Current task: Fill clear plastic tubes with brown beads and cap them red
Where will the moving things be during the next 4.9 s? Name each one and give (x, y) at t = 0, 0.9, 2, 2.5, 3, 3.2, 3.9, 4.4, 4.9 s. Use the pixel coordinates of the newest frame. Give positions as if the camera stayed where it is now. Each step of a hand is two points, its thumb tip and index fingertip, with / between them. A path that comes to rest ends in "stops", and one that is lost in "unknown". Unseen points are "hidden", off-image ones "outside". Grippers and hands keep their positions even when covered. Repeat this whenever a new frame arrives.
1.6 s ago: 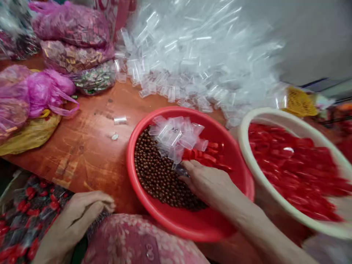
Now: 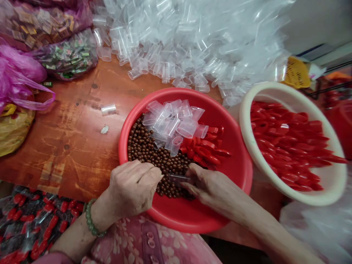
clear plastic tube: (179, 178) hidden (164, 185) (167, 188) (165, 181) (161, 177) (186, 197) (174, 172) (166, 170)
left hand: (156, 176)/(160, 176) (154, 177)/(161, 175) (172, 198)/(175, 158) (177, 197)/(195, 174) (177, 191)/(186, 183) (173, 183)/(171, 179) (191, 200)/(203, 195) (190, 180)/(188, 175) (184, 175)/(183, 171)
right hand: (184, 180)/(191, 184) (173, 184)/(167, 185) (169, 195)/(157, 180) (178, 198)/(167, 185) (179, 193)/(183, 191) (183, 192)/(198, 197) (228, 161)/(223, 162) (219, 153)/(214, 151) (195, 152)/(196, 149)

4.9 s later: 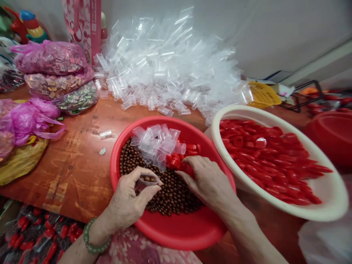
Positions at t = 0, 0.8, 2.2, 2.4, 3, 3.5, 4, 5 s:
clear plastic tube: (146, 182) (141, 179) (140, 181) (140, 180) (140, 180) (145, 188) (145, 191) (146, 182)
red plastic cap: (186, 168) (157, 181) (166, 180) (159, 179) (153, 180) (153, 183) (149, 184) (147, 174)
left hand: (159, 185)/(159, 182) (158, 183)/(159, 173) (158, 183)/(157, 171) (158, 183)/(158, 173) (159, 183)/(158, 175) (172, 197)/(162, 200) (172, 204)/(157, 208) (169, 192)/(158, 202)
right hand: (180, 168)/(181, 166) (163, 186)/(158, 177) (170, 184)/(170, 170) (166, 188)/(156, 177) (160, 188)/(150, 173) (159, 188)/(153, 180) (154, 192)/(145, 184) (141, 208)/(145, 167)

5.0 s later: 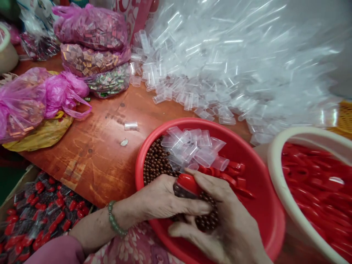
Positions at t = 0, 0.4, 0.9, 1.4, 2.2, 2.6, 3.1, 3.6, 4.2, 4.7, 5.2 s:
clear plastic tube: (185, 191) (188, 197) (194, 227) (111, 243) hidden hidden hidden hidden hidden hidden hidden
red plastic cap: (188, 183) (191, 187) (193, 209) (112, 230) hidden hidden hidden hidden hidden hidden hidden
clear plastic tube: (131, 126) (131, 126) (131, 126) (131, 126) (146, 155) (159, 179) (166, 193) (161, 188) (157, 173) (158, 170) (175, 195)
left hand: (227, 216)/(196, 218) (221, 218)/(192, 219) (183, 186)/(195, 206) (107, 220)/(124, 237) (89, 188)/(91, 179) (141, 194)/(139, 174) (147, 178)/(159, 170) (145, 178)/(160, 170) (144, 177)/(156, 161) (145, 179)/(155, 159) (179, 206)/(187, 192)
right hand: (171, 216)/(191, 175) (187, 204)/(190, 180) (181, 223)/(198, 207) (184, 236)/(174, 215) (110, 131)/(109, 121) (155, 187)/(155, 174) (168, 195)/(167, 194) (161, 190)/(165, 193) (154, 177)/(155, 175) (154, 173)/(156, 174) (178, 200)/(177, 200)

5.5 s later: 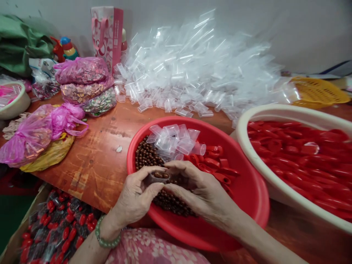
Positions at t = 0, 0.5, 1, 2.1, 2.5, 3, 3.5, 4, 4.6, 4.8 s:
clear plastic tube: (158, 177) (157, 180) (160, 174) (166, 179) (163, 182) (159, 186) stops
red plastic cap: hidden hidden hidden hidden (207, 189) (178, 191) (168, 195) (180, 167) (164, 163) (161, 166)
left hand: (163, 184)/(168, 172) (166, 185)/(173, 179) (170, 180)/(169, 175) (180, 190)/(179, 178) (183, 195)/(177, 179) (187, 200)/(170, 178) (180, 194)/(169, 180) (146, 180)/(169, 175) (157, 202)/(172, 175) (166, 196)/(176, 183)
right hand: (167, 183)/(163, 171) (169, 182)/(167, 186) (184, 184)/(192, 187) (211, 170)/(213, 175) (206, 166)/(206, 160) (183, 177)/(184, 162) (174, 195)/(162, 182) (179, 167)/(180, 160) (165, 165)/(164, 159) (161, 167)/(161, 163)

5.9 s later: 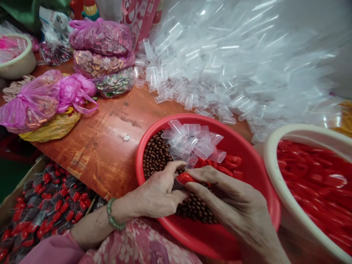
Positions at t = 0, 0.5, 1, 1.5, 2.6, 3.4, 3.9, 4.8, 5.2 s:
clear plastic tube: (179, 186) (179, 185) (179, 192) (178, 196) hidden hidden hidden hidden hidden
red plastic cap: (185, 179) (183, 177) (182, 184) (177, 183) hidden hidden hidden hidden hidden
clear plastic tube: hidden hidden hidden hidden hidden (176, 175) (173, 172) (167, 165) (180, 171)
left hand: (190, 194)/(190, 167) (194, 195)/(200, 176) (210, 206)/(201, 192) (170, 167)/(187, 169) unknown
right hand: (187, 185)/(183, 180) (169, 202)/(178, 169) (173, 199)/(175, 172) (171, 194)/(172, 169) (169, 135)/(169, 135) (180, 177)/(177, 173) (170, 184)/(162, 185) (162, 167)/(160, 165) (176, 177)/(168, 174)

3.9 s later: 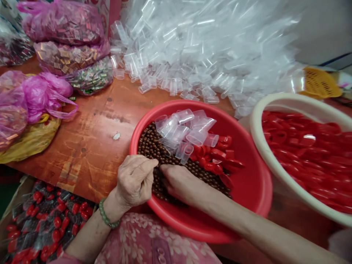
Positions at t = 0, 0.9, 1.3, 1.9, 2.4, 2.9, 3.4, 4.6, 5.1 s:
clear plastic tube: (171, 168) (164, 164) (180, 171) (177, 177) (175, 171) (188, 180) (186, 182) (192, 167) (188, 164)
red plastic cap: hidden hidden hidden hidden hidden hidden hidden (213, 165) (248, 162)
left hand: (150, 169)/(163, 163) (161, 171)/(158, 144) (184, 179)/(193, 163) (182, 182)/(186, 180) (193, 183)/(189, 175) (214, 193)/(200, 185) (201, 193)/(200, 191) (207, 180)/(209, 174) (205, 179)/(202, 162)
right hand: (169, 178)/(162, 180) (159, 169)/(157, 165) (177, 180)/(167, 176) (184, 185)/(179, 181) (198, 189)/(205, 189) (217, 198)/(213, 192) (196, 195)/(204, 196) (220, 170)/(215, 172) (237, 167)/(234, 165)

